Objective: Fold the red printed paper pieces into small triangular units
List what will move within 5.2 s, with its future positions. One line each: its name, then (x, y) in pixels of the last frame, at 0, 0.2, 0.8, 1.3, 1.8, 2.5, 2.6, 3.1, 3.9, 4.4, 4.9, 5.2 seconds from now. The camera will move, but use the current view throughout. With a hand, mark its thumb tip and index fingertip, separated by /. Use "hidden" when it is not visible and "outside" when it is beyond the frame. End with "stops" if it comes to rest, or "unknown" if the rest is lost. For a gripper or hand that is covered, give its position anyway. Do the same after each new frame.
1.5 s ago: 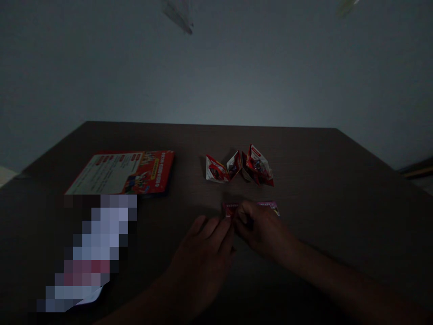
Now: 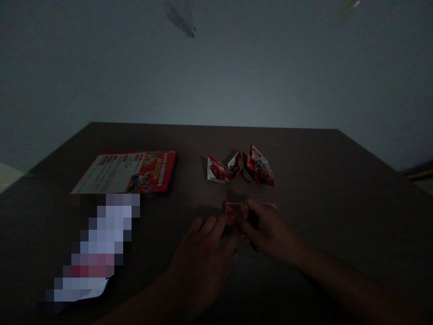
red printed paper piece: (241, 219) (241, 220) (237, 219) (229, 217) (226, 214) stops
left hand: (234, 252)/(238, 238) (234, 249)/(238, 234) (234, 246)/(225, 229) (224, 236)/(232, 226) (224, 231)/(229, 218) (222, 233)/(231, 227) stops
right hand: (243, 222)/(245, 223) (249, 215)/(249, 216) (258, 206)/(255, 199) (252, 212)/(251, 212) (251, 228)/(239, 219) (243, 231)/(237, 233) (243, 230)/(237, 232) (241, 230)/(239, 225) (250, 225)/(242, 224) (244, 227)/(239, 221) (245, 227)/(239, 220) (252, 225)/(241, 222)

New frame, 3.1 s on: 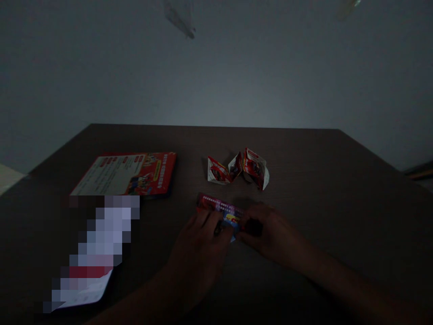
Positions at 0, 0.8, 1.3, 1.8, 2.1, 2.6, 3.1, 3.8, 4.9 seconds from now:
red printed paper piece: (226, 217) (226, 217) (227, 217) (227, 218) (226, 218) (227, 218) (232, 225) (229, 216) (229, 212)
left hand: (224, 238)/(231, 234) (223, 239)/(234, 230) (224, 239)/(234, 232) (225, 239)/(234, 232) (224, 239)/(234, 231) (224, 238)/(234, 232) (221, 246)/(235, 238) (221, 241)/(237, 241) (211, 229)/(227, 220)
right hand: (243, 234)/(241, 229) (252, 229)/(244, 228) (246, 231)/(241, 224) (247, 231)/(240, 223) (254, 228)/(243, 225) (244, 231)/(240, 223) (248, 214)/(244, 211) (249, 225)/(242, 223) (249, 221)/(242, 218)

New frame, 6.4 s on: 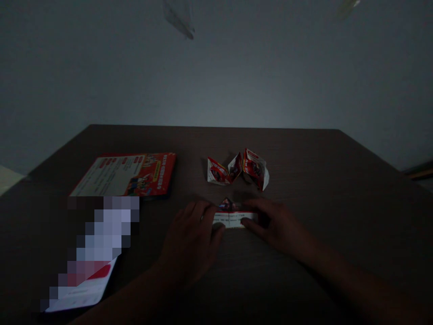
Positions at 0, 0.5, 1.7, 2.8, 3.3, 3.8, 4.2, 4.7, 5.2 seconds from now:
red printed paper piece: (229, 216) (230, 217) (231, 217) (239, 234) (239, 232) (242, 231) (239, 232) stops
left hand: (220, 225)/(220, 210) (219, 227)/(219, 212) (215, 225)/(220, 211) (221, 238)/(239, 233) (228, 236)/(237, 235) (231, 243)/(232, 246) (232, 243)/(237, 243) (230, 241)/(230, 242) (232, 239)/(232, 243)
right hand: (246, 223)/(241, 210) (246, 225)/(242, 217) (245, 228)/(238, 214) (248, 227)/(238, 229) (249, 230)/(240, 233) (257, 224)/(247, 226) (251, 240)/(237, 240) (246, 246)/(233, 243) (243, 245)/(236, 246)

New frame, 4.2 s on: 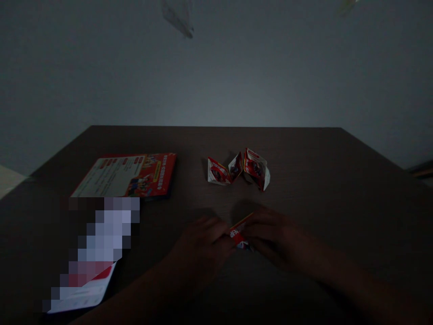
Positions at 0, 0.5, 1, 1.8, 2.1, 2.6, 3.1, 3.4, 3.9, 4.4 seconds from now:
red printed paper piece: (239, 235) (239, 232) (239, 232) (239, 231) (237, 229) stops
left hand: (233, 246)/(237, 246) (231, 244)/(231, 244) (233, 242)/(232, 245) (234, 243)/(229, 234) (230, 237)/(227, 234) (224, 243)/(232, 241) (232, 261)/(233, 254) (234, 254)/(233, 239) (235, 259)/(236, 236) (236, 255)/(232, 236)
right hand: (251, 242)/(238, 243) (246, 249)/(234, 246) (244, 248)/(237, 249) (245, 248)/(236, 248) (243, 243)/(236, 242) (243, 242)/(239, 242) (242, 238)/(236, 238) (243, 235)/(235, 232) stops

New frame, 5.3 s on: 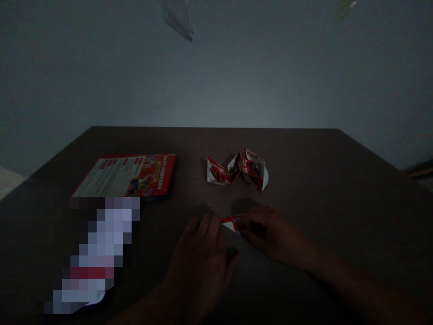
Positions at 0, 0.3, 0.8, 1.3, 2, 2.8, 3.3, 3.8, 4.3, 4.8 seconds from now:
red printed paper piece: (234, 225) (234, 225) (235, 225) (236, 225) (233, 224) (235, 230) (236, 230) (241, 240) (241, 241) (243, 244)
left hand: (236, 250)/(226, 232) (234, 248)/(226, 226) (233, 247)/(228, 230) (232, 246)/(230, 231) (235, 252)/(238, 232) (234, 250)/(220, 235) (230, 248)/(220, 227) (243, 258)/(244, 230) (235, 242)/(230, 249) (235, 252)/(231, 262)
right hand: (246, 232)/(237, 232) (247, 232)/(237, 232) (246, 232)/(235, 229) (247, 231)/(236, 229) (244, 230)/(236, 229) (267, 218)/(254, 219) (257, 216)/(252, 215) (249, 236)/(245, 229) (249, 243)/(245, 232) (245, 250)/(243, 249)

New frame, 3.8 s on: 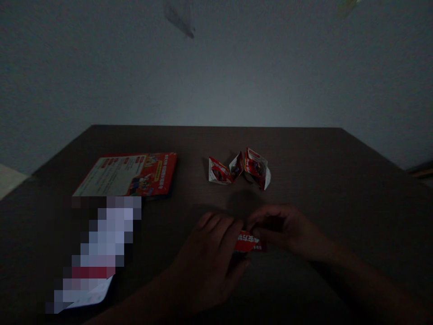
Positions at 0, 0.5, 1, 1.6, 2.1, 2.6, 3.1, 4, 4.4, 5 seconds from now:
red printed paper piece: (245, 240) (244, 241) (246, 245) (236, 249) (239, 265) (241, 264) (244, 258) (246, 258) (247, 271) (246, 263)
left hand: (247, 259)/(248, 230) (238, 243)/(233, 250) (238, 253)/(234, 263) (230, 238)/(232, 250) (241, 251)/(239, 265) (242, 250)/(241, 262) (242, 250)/(242, 261) (243, 254)/(242, 270) (250, 257)/(249, 278) (246, 241)/(242, 269)
right hand: (253, 236)/(249, 229) (253, 244)/(249, 232) (249, 251)/(247, 250) (264, 222)/(253, 223) (265, 269)/(252, 266) (258, 269)/(252, 265) (252, 257)/(261, 242) (253, 259)/(253, 251) (257, 255)/(272, 273) (253, 267)/(264, 284)

